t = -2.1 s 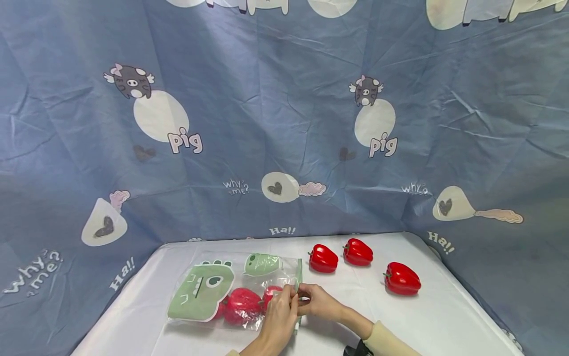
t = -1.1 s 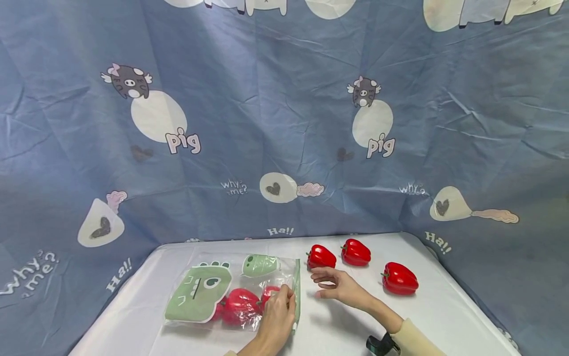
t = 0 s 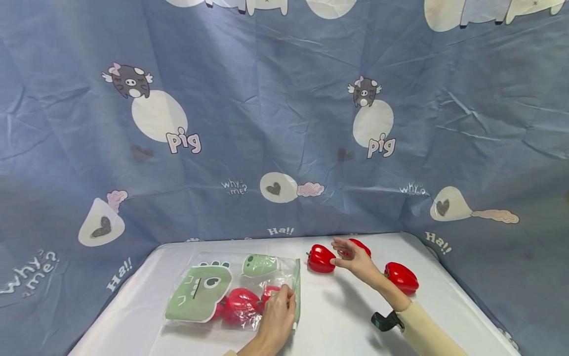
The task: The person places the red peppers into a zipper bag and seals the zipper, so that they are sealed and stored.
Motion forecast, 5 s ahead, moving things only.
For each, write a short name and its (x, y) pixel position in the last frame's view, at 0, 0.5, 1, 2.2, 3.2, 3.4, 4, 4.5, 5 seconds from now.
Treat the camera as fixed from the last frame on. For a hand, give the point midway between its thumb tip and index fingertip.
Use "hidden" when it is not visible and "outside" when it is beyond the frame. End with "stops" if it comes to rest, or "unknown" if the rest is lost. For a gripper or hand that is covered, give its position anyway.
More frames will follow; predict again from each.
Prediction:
red bell pepper: (322, 259) (322, 259) (322, 259) (323, 257) (321, 268) (318, 273) (312, 280) (303, 280) (296, 280)
right hand: (326, 250) (323, 250) (322, 255) (323, 258) (323, 268) (320, 271) (311, 278) (303, 278) (299, 278)

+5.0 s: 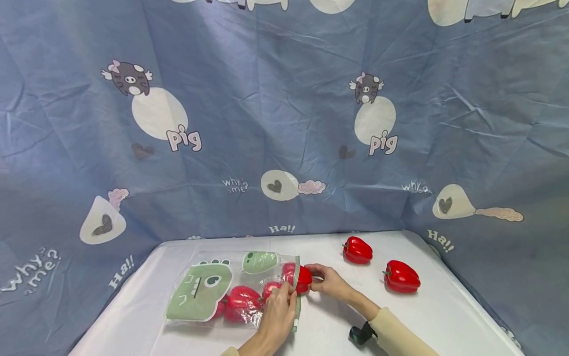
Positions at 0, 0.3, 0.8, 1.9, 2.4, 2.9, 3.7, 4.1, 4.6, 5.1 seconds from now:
red bell pepper: (297, 278) (294, 275) (288, 273) (279, 273) stops
right hand: (300, 277) (299, 275) (294, 273) (287, 276) (298, 272) (313, 270) (351, 267) (375, 263) (393, 265) (400, 272)

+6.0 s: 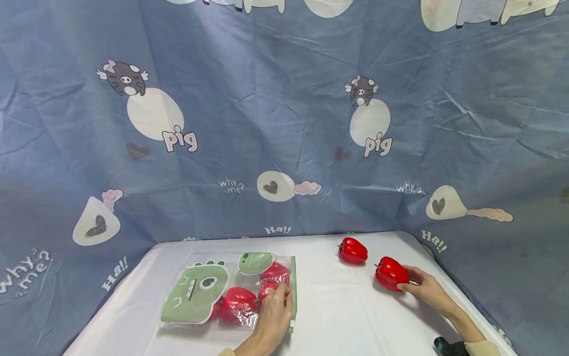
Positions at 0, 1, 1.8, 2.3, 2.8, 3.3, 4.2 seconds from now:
red bell pepper: (276, 274) (276, 274) (276, 274) (276, 274) (276, 274) (272, 274) (262, 275)
red bell pepper: (392, 274) (354, 276) (321, 279) (310, 280) (306, 279) (301, 279) (290, 276)
right hand: (392, 276) (355, 274) (321, 277) (310, 278) (307, 278) (302, 277) (292, 275)

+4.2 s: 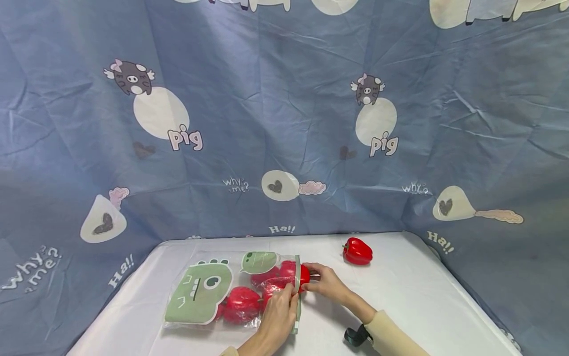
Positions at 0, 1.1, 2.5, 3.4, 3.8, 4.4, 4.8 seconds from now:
red bell pepper: (294, 276) (281, 272) stops
right hand: (296, 275) (291, 275) (309, 267) (336, 258) (347, 251) (358, 248) (359, 250)

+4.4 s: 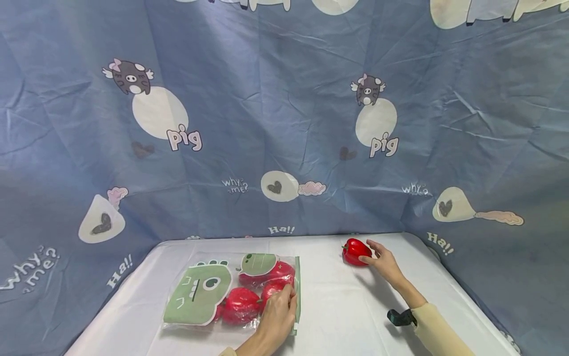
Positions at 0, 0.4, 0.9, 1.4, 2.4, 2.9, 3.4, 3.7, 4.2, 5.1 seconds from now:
red bell pepper: (254, 276) (254, 276) (254, 276) (254, 276) (254, 276) (254, 276) (254, 276) (254, 276) (254, 276) (239, 272)
red bell pepper: (280, 273) (280, 273) (280, 273) (280, 273) (280, 273) (280, 273) (280, 273) (280, 273) (280, 273) (267, 275)
red bell pepper: (357, 252) (357, 252) (357, 252) (357, 251) (344, 256) (338, 267) (327, 277) (319, 279) (312, 279) (299, 278)
right hand: (357, 249) (358, 251) (358, 253) (357, 255) (346, 258) (340, 266) (328, 276) (321, 278) (313, 278) (299, 276)

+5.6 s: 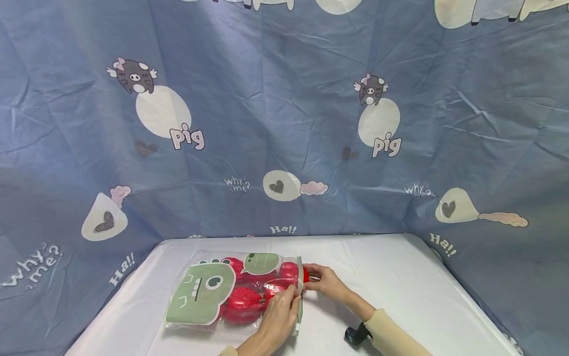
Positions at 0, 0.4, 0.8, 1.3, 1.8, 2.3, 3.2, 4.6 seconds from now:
red bell pepper: (294, 276) (287, 273) (285, 272) stops
left hand: (294, 298) (294, 298) (294, 299) (294, 299) (294, 300) (295, 303) (293, 303) (290, 336)
right hand: (296, 275) (295, 274) (293, 274) (293, 274) (293, 275) (299, 275) (305, 277) (299, 327)

